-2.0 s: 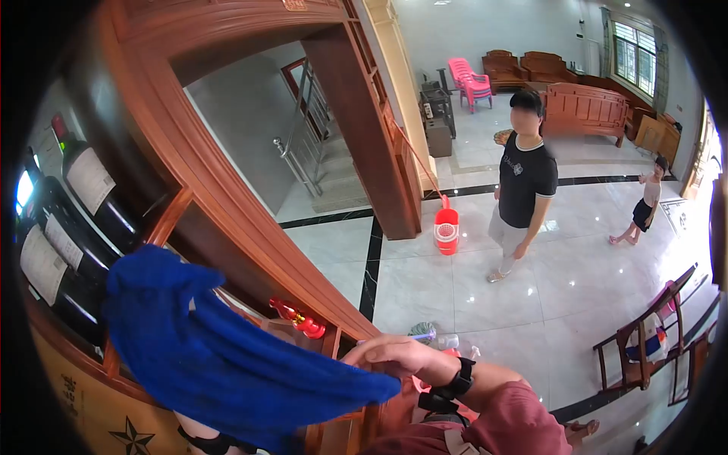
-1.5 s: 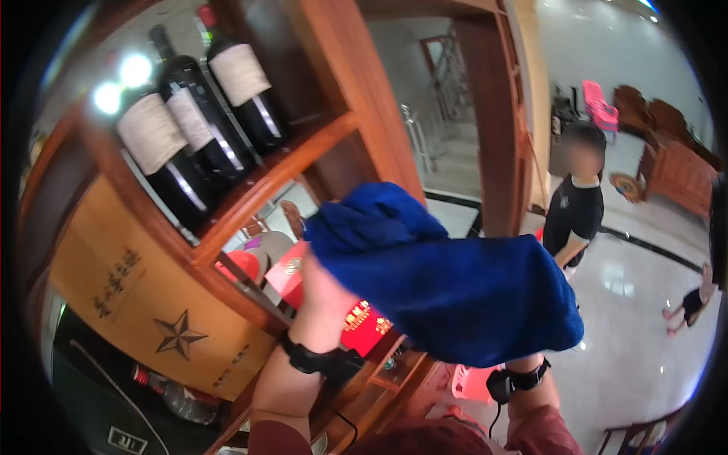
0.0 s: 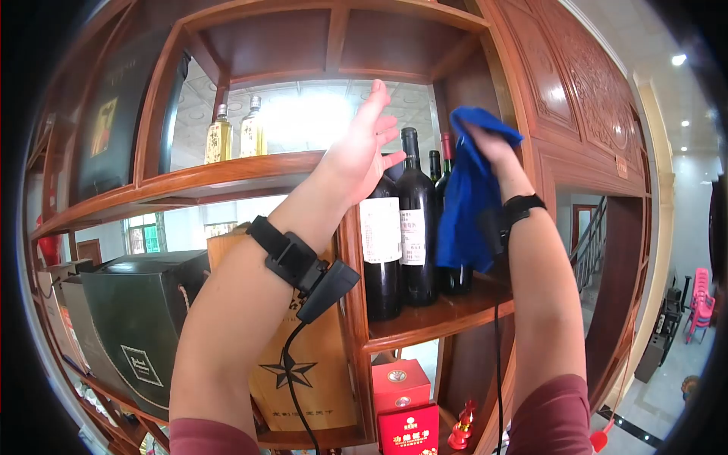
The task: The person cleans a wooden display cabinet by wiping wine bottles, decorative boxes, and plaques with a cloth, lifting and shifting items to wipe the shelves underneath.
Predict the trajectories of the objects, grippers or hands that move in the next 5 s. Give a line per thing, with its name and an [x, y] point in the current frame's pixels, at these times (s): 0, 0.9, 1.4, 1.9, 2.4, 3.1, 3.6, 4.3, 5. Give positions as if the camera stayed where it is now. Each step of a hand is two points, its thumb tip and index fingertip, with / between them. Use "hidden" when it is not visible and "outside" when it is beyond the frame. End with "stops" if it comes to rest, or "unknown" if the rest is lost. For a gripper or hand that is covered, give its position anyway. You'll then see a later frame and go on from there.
blue cleaning cloth: [469, 188] [478, 215] [481, 208] [487, 202] [492, 216] [504, 203] [475, 197] [463, 216] [482, 195]
dark wine bottle with red cap: [449, 222] [456, 223] [463, 220] [475, 222] [469, 224] [473, 218] stops
dark wine bottle with black cap: [415, 225] [416, 226] [419, 230] [420, 236] [423, 234] [430, 228] [438, 226] [421, 241] [443, 232]
left hand: [377, 78]/[385, 99] [439, 147]/[413, 113] [423, 151]/[424, 140] [420, 146]/[421, 142] [421, 131]/[421, 122] [434, 131]/[429, 117] [454, 119]/[459, 121] [449, 134]/[429, 136] [469, 121]/[470, 125]
right hand: [459, 110]/[459, 111] [442, 176]/[451, 166] [454, 168]/[461, 163] [455, 173]/[465, 171] [469, 175]/[467, 162] [485, 150]/[508, 124] [425, 155]/[424, 143] [424, 198]/[420, 182] [437, 127]/[436, 124]

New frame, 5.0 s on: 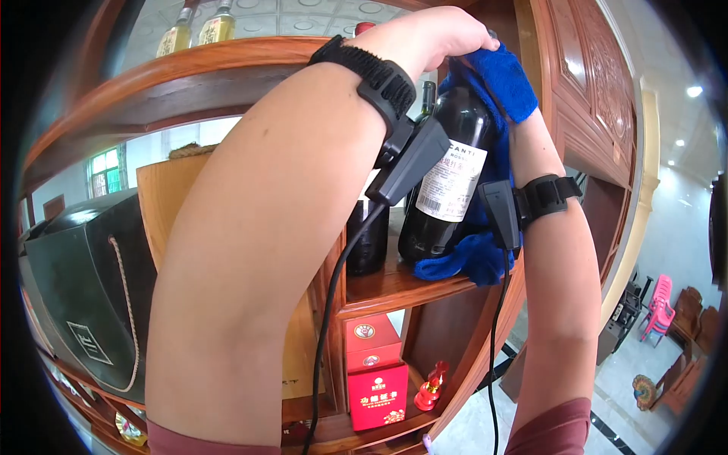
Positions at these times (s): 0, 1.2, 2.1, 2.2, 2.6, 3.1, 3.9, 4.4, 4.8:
blue cleaning cloth: [497, 136] [426, 232] [478, 238] [479, 234] [477, 232] [502, 156] [418, 167] [393, 179] [409, 179]
dark wine bottle with black cap: [450, 171] [441, 151] [438, 168] stops
green wine bottle with red cap: [367, 216] [367, 216] [367, 216] [367, 216] [367, 216] [374, 162] [371, 166] [368, 173] [374, 169]
left hand: [500, 49]/[497, 55] [455, 46]/[438, 52] [444, 65]/[444, 53] [443, 66]/[443, 50] [444, 39]/outside [397, 32]/[386, 32] [441, 25]/[419, 27] [413, 24]/[396, 26] [428, 36]/[401, 41]
right hand: [457, 48]/[453, 45] [440, 277]/[444, 263] [451, 263]/[443, 245] [448, 261]/[440, 244] [452, 260]/[439, 242] [497, 90]/[484, 60] [397, 81]/[396, 52] [380, 76]/[365, 69] [383, 80]/[370, 76]

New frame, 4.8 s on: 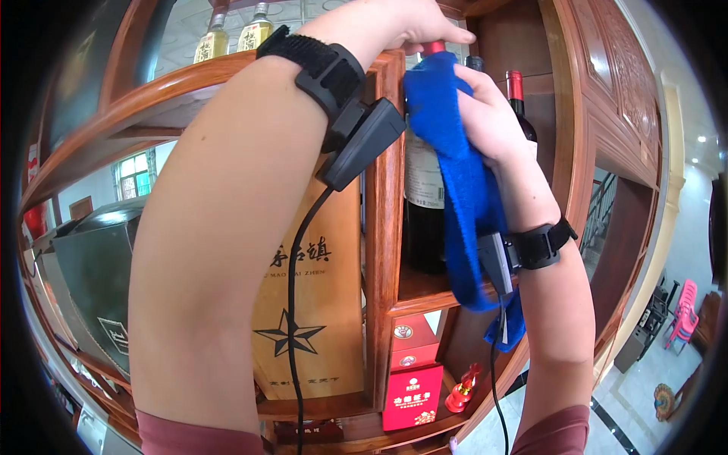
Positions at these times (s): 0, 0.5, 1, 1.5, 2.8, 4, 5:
blue cleaning cloth: [458, 182] [484, 252] [490, 250] [502, 290] [531, 269] [551, 233] [539, 257]
green wine bottle with red cap: [425, 173] [431, 166] [427, 168] [420, 165] [412, 158] [429, 158] [429, 158]
left hand: [467, 44]/[443, 49] [451, 30]/[435, 31] [459, 52]/[437, 50] [450, 53]/[420, 48] [452, 39]/[413, 25] [518, 194]/[516, 155] [538, 301]/[555, 248]
right hand: [431, 88]/[418, 83] [446, 202]/[443, 177] [441, 258]/[443, 243] [468, 317]/[463, 294] [500, 268]/[505, 257] [558, 151]/[553, 133] [552, 211]/[552, 206]

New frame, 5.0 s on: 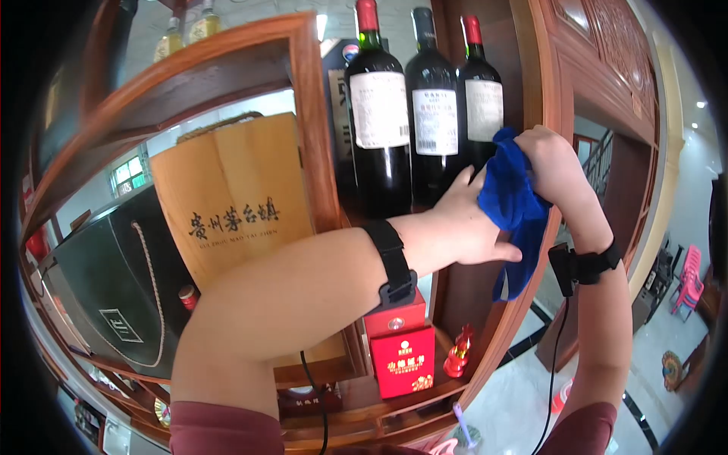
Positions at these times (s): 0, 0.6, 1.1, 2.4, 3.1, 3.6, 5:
blue cleaning cloth: [514, 205] [522, 227] [385, 281] [365, 430] [388, 454] outside outside
left hand: [514, 253]/[528, 194] [433, 395]/[442, 355] [357, 364]/[328, 311] [339, 419]/[348, 411] [360, 426]/[372, 431] [369, 429]/[393, 443] [398, 387]/[397, 381]
right hand: [523, 155]/[523, 149] [521, 224]/[521, 182] [381, 269]/[377, 243] [386, 428]/[386, 411] [439, 443]/[435, 438] outside/[407, 453] outside/[415, 454]

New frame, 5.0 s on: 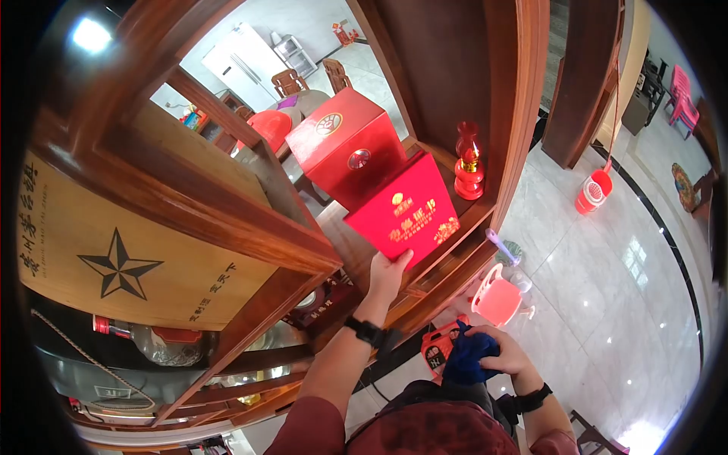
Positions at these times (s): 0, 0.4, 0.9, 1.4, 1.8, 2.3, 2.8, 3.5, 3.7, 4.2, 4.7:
blue cleaning cloth: [469, 356] [431, 325] [424, 306] [352, 243] [370, 253] [444, 218] [439, 226] [441, 224] [443, 223] [458, 221] [477, 212]
red merit certificate: [406, 216] [423, 283] [343, 352] [325, 381] [338, 378] [359, 350] [399, 362] [386, 321] stops
small red oil lamp: [469, 163] [469, 163] [469, 163] [469, 163] [469, 163] [469, 163] [469, 163] [469, 163] [469, 163] [469, 163] [445, 197]
left hand: [411, 247]/[406, 238] [409, 327]/[411, 308] [326, 380]/[325, 363] [314, 409]/[312, 391] [324, 407]/[323, 389] [341, 374]/[343, 359] [379, 373]/[384, 366] [364, 325]/[359, 318] [371, 319]/[365, 320] [467, 190]/[437, 156] [475, 213]/[462, 184]
right hand: [481, 363]/[469, 333] [435, 344]/[436, 308] [433, 310]/[430, 282] [312, 224]/[312, 205] [347, 263]/[337, 251] [447, 233]/[438, 218] [444, 254]/[436, 223] [444, 259]/[437, 222] [442, 258]/[437, 226] [442, 255]/[439, 225] [450, 241]/[448, 220]

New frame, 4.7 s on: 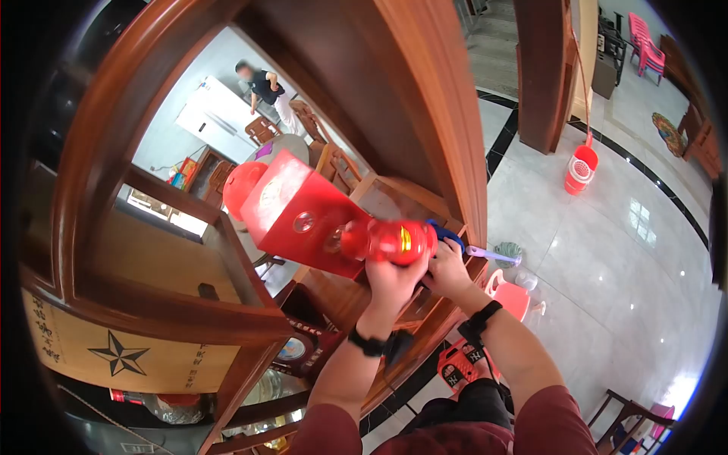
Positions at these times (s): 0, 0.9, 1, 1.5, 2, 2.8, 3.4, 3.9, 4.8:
blue cleaning cloth: [444, 239] [373, 186] [383, 190] [416, 223] [274, 104] [405, 188] [420, 206] [379, 179] [438, 243]
small red oil lamp: [392, 241] [364, 348] [360, 349] [350, 365] [356, 360] [361, 357] [362, 360] [371, 355] [358, 350]
left hand: [428, 250]/[408, 224] [390, 350]/[369, 329] [390, 355]/[366, 335] [375, 371]/[349, 351] [382, 368]/[357, 348] [386, 361]/[358, 342] [389, 369]/[365, 343] [393, 361]/[372, 338] [386, 354]/[353, 330]
right hand: [422, 273]/[414, 254] [370, 208]/[361, 185] [382, 213]/[375, 186] [420, 257]/[412, 205] [293, 87]/[258, 93] [416, 208]/[410, 203] [424, 215]/[420, 202] [376, 198]/[366, 181] [456, 247]/[445, 238]

